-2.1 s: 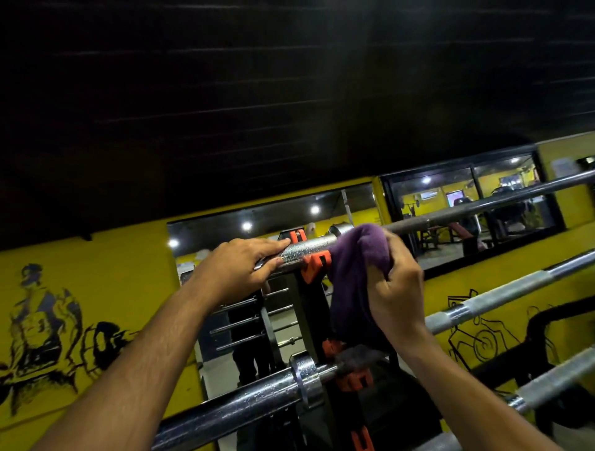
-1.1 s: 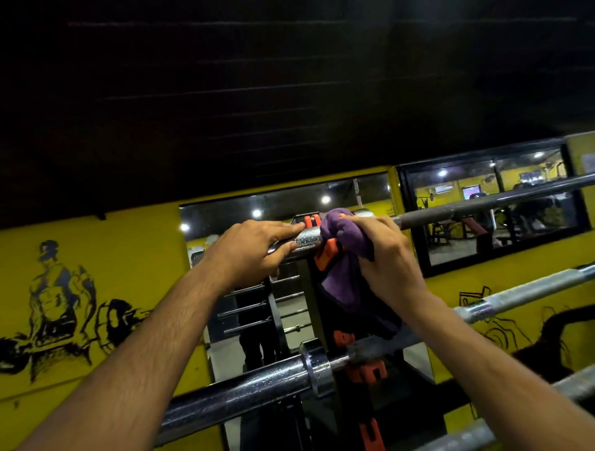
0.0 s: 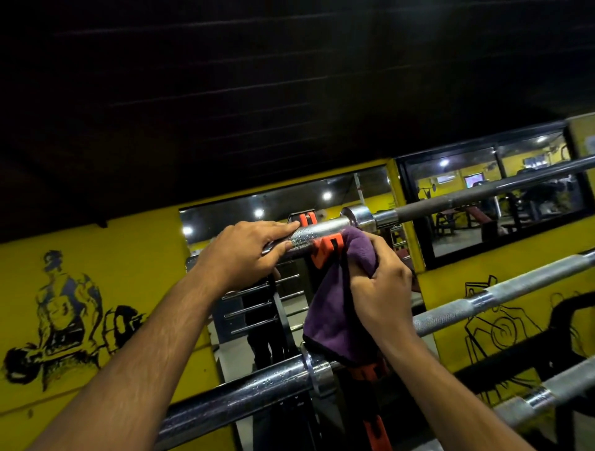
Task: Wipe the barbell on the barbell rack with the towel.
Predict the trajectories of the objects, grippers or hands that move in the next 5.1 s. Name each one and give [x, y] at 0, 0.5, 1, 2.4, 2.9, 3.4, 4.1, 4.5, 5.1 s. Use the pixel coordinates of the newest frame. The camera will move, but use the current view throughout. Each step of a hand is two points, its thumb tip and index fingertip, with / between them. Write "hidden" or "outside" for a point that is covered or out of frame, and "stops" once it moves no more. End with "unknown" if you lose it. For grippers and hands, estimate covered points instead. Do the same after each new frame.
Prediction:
purple towel: [338, 298] [337, 301] [343, 233] [331, 263] [305, 255] [254, 290] [283, 233] [210, 304] [202, 314]
left hand: [289, 240]/[300, 217] [289, 242]/[298, 217] [288, 242]/[297, 217] [175, 444]/[207, 388] [181, 422]/[210, 377] [183, 431]/[210, 386] outside/[143, 403] outside/[148, 401] outside/[151, 406]
right hand: [353, 261]/[349, 239] [349, 263]/[345, 251] [331, 182]/[320, 176] [255, 234]/[280, 229] [250, 219]/[275, 234] [245, 263]/[264, 236] [258, 185]/[276, 191] [175, 250]/[192, 252] [174, 281]/[181, 263]

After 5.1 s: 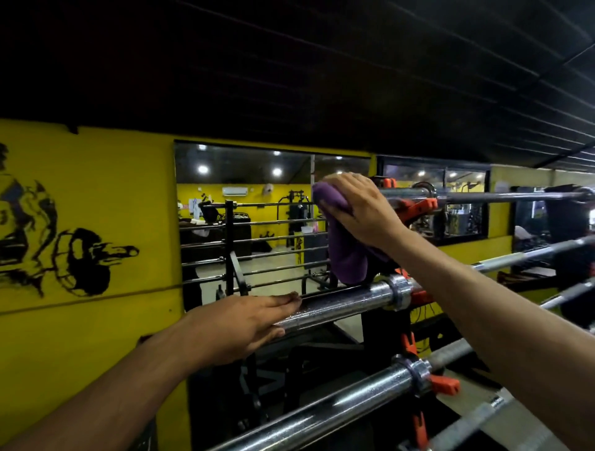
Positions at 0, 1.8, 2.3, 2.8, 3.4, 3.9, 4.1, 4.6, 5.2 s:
purple towel: [342, 234] hidden hidden [347, 267] [390, 205] [354, 178] [350, 181] [476, 301] outside
left hand: [287, 327]/[309, 294] [285, 330]/[306, 298] [286, 331]/[308, 298] [288, 329]/[303, 305] [288, 330]/[310, 298] [287, 331]/[309, 298] [285, 331]/[308, 298] [293, 331]/[312, 290] outside

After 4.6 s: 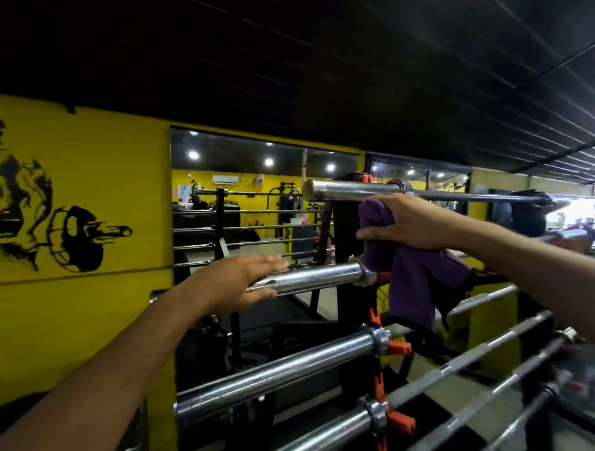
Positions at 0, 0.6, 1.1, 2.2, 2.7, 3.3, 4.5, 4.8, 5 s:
purple towel: [414, 270] outside outside hidden outside outside outside outside outside
left hand: [276, 293]/[294, 262] outside outside unknown
right hand: [356, 237]/[363, 220] outside outside unknown

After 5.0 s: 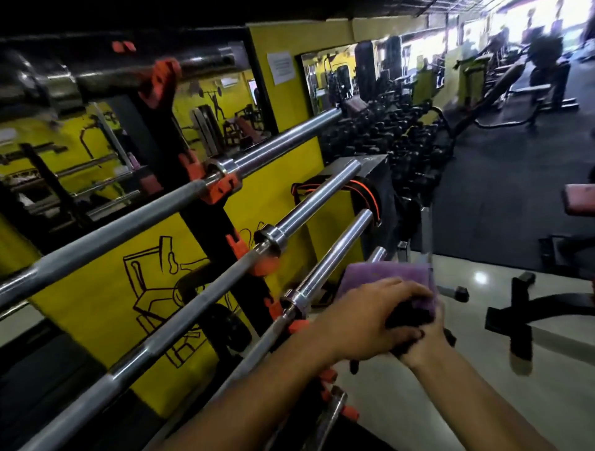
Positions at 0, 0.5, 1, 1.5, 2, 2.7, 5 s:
purple towel: [386, 284] [388, 201] [317, 125] [320, 121] [316, 120] [302, 135] [277, 152]
left hand: [420, 330]/[431, 290] [283, 143]/[297, 118] [265, 159]/[278, 137] [277, 156]/[282, 138] [274, 153]/[281, 139] [242, 151]/[251, 144] [204, 179]/[221, 147]
right hand: [424, 275]/[385, 270] [402, 163]/[382, 174] [315, 107]/[315, 112] [320, 112]/[318, 115] [319, 102]/[317, 113] [285, 117]/[293, 128] [265, 126]/[265, 135]

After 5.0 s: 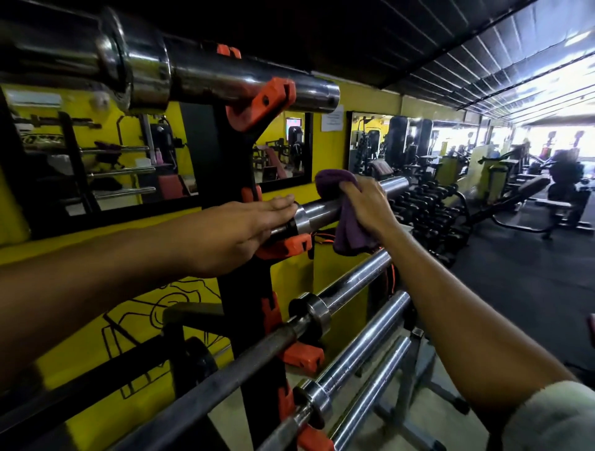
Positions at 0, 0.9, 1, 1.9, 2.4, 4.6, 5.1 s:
purple towel: [346, 212] [318, 226] [322, 221] [312, 218] [342, 267] [375, 203] [377, 209]
left hand: [269, 230]/[302, 197] [230, 258]/[287, 221] [223, 257]/[283, 221] [241, 249]/[282, 225] [243, 246]/[286, 226] [337, 218]/[368, 192] unknown
right hand: [345, 181]/[337, 189] [283, 186]/[285, 210] [277, 186]/[282, 206] [267, 187]/[278, 205] [341, 245]/[330, 245] [379, 186]/[364, 184] unknown

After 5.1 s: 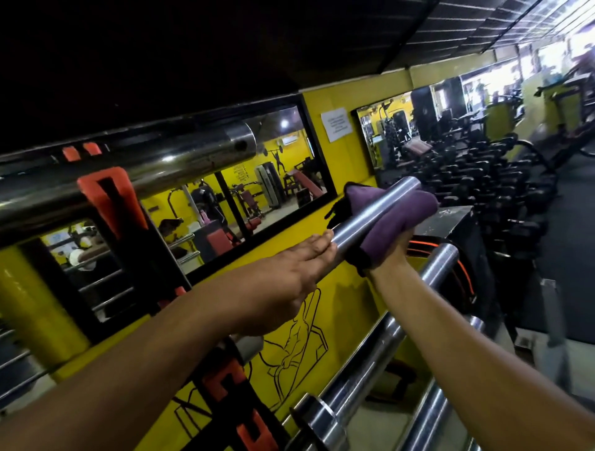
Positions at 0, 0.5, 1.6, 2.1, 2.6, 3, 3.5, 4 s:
purple towel: [384, 233] [390, 240] [352, 251] [299, 279] [323, 256] [311, 267] [284, 372] [256, 306]

